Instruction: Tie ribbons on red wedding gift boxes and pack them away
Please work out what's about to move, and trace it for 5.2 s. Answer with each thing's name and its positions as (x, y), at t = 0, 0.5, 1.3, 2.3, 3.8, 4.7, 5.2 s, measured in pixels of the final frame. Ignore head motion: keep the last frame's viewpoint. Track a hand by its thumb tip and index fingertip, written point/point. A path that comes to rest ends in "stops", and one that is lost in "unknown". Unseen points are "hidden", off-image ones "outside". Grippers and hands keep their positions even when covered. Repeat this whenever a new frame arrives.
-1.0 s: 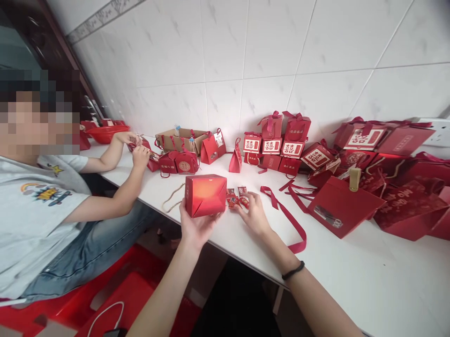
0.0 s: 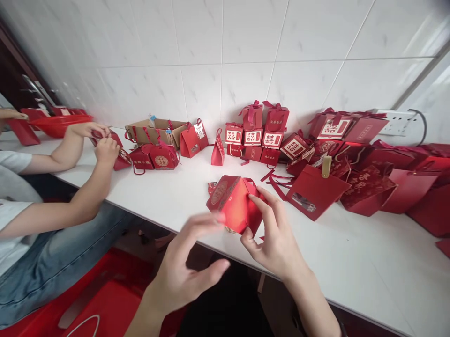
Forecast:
red gift box with rope handle: (236, 204) (233, 216) (225, 228) (208, 234) (212, 219) (222, 237) (195, 202)
left hand: (228, 261)/(224, 232) (235, 232)/(223, 188) (214, 225)/(203, 192) (194, 213)/(202, 203) (178, 223)/(198, 194) (215, 263)/(195, 212) (180, 217)/(209, 197)
right hand: (249, 227)/(248, 196) (251, 232)/(246, 207) (245, 246)/(252, 219) (237, 225)/(224, 218) (256, 218)/(245, 227) (270, 237)/(256, 229) (237, 249)/(237, 227)

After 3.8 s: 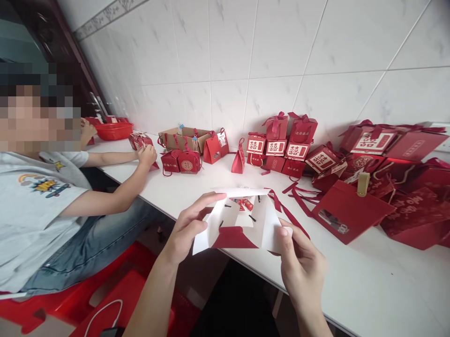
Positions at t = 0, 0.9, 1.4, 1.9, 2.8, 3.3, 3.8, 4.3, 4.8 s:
red gift box with rope handle: (238, 222) (245, 241) (219, 204) (286, 242) (319, 231) (284, 250) (262, 238) (262, 228) (270, 239)
left hand: (206, 221)/(226, 197) (237, 265)/(222, 213) (205, 217)/(231, 201) (252, 256)/(269, 225) (244, 199)/(246, 194) (258, 246)/(274, 200) (246, 231)/(252, 206) (247, 222)/(252, 202) (247, 219)/(248, 199)
right hand: (282, 227)/(269, 235) (297, 248)/(280, 239) (260, 255)/(260, 233) (294, 260)/(321, 233) (360, 250)/(333, 238) unknown

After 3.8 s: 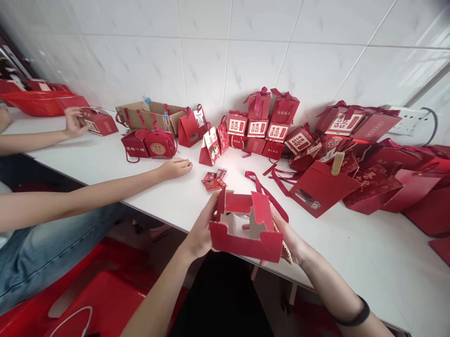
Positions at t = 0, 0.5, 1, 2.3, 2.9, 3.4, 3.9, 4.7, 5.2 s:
red gift box with rope handle: (246, 227) (246, 218) (256, 229) (256, 229) (257, 224) (247, 221) (233, 218) (203, 171) (213, 160)
left hand: (231, 226)/(235, 195) (231, 214)/(235, 189) (230, 209)/(231, 187) (240, 236)/(254, 205) (242, 225)/(256, 195) (232, 218)/(242, 191) (222, 221)/(228, 192) (207, 197)/(204, 173) (212, 181)/(212, 165)
right hand: (270, 208)/(256, 208) (261, 212)/(260, 193) (312, 271)/(272, 218) (268, 215)/(280, 213) (266, 208)/(272, 202) (265, 221)/(263, 205) (241, 216)/(238, 197) (215, 168)/(218, 154) (222, 160)/(226, 144)

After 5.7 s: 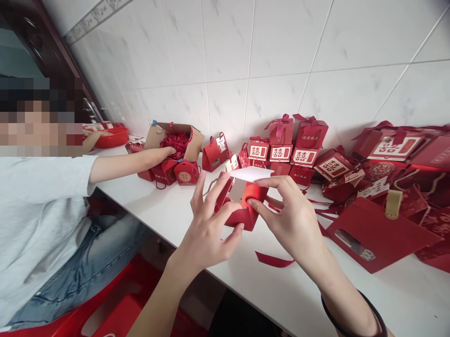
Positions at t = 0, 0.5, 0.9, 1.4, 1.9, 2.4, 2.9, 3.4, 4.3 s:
red gift box with rope handle: (243, 198) (238, 187) (229, 195) (241, 201) (242, 201) (242, 206) (246, 208) (249, 210) (253, 215)
left hand: (237, 222)/(240, 211) (236, 211)/(223, 188) (237, 216)/(202, 181) (239, 223)/(241, 207) (237, 219)/(249, 208) (239, 222)/(247, 208) (242, 224)/(236, 189) (246, 225)/(239, 188) (250, 233)/(248, 191)
right hand: (255, 199)/(256, 187) (253, 194)/(256, 181) (246, 208)/(247, 196) (264, 193)/(259, 196) (261, 194)/(258, 195) (260, 195)/(259, 200) (262, 200)/(261, 205) (267, 210)/(249, 195) (266, 209)/(262, 210)

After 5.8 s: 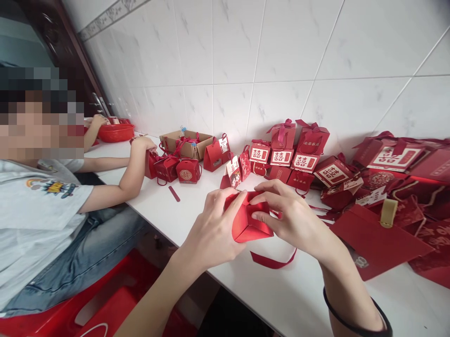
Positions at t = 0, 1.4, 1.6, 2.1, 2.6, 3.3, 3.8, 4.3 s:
red gift box with rope handle: (250, 216) (244, 205) (239, 203) (244, 201) (247, 201) (252, 196) (238, 198) (244, 201)
left hand: (247, 231)/(249, 193) (243, 224)/(233, 179) (240, 223)/(232, 179) (252, 221)/(238, 177) (255, 218)/(240, 175) (258, 213)/(242, 168) (227, 187)/(216, 165) (221, 181)/(246, 187)
right hand: (259, 210)/(251, 210) (255, 193)/(249, 174) (246, 199)/(245, 174) (249, 197)/(253, 166) (252, 196)/(254, 165) (260, 188)/(268, 156) (251, 197)/(260, 163) (247, 221)/(239, 195)

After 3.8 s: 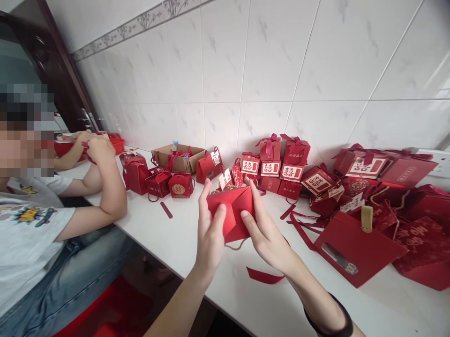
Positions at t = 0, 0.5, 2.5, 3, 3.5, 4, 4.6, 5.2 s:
red gift box with rope handle: (231, 213) (237, 217) (226, 274) (227, 276) (235, 275) (238, 274) (236, 270) (232, 273)
red candy packets: hidden hidden (225, 227) (224, 225) (244, 209) (237, 212) (236, 245) (232, 253)
left hand: (220, 203)/(209, 182) (214, 197)/(238, 202) (194, 238)/(196, 239) (194, 258)/(203, 253) (203, 255)/(212, 248) (205, 252)/(214, 254) (202, 250)/(205, 259) (200, 251)/(197, 266)
right hand: (243, 212)/(250, 179) (241, 238)/(231, 213) (266, 257)/(265, 268) (220, 240)/(217, 225) (248, 199)/(244, 200) (248, 222)/(244, 224) (246, 246)/(243, 246) (251, 264)/(242, 266)

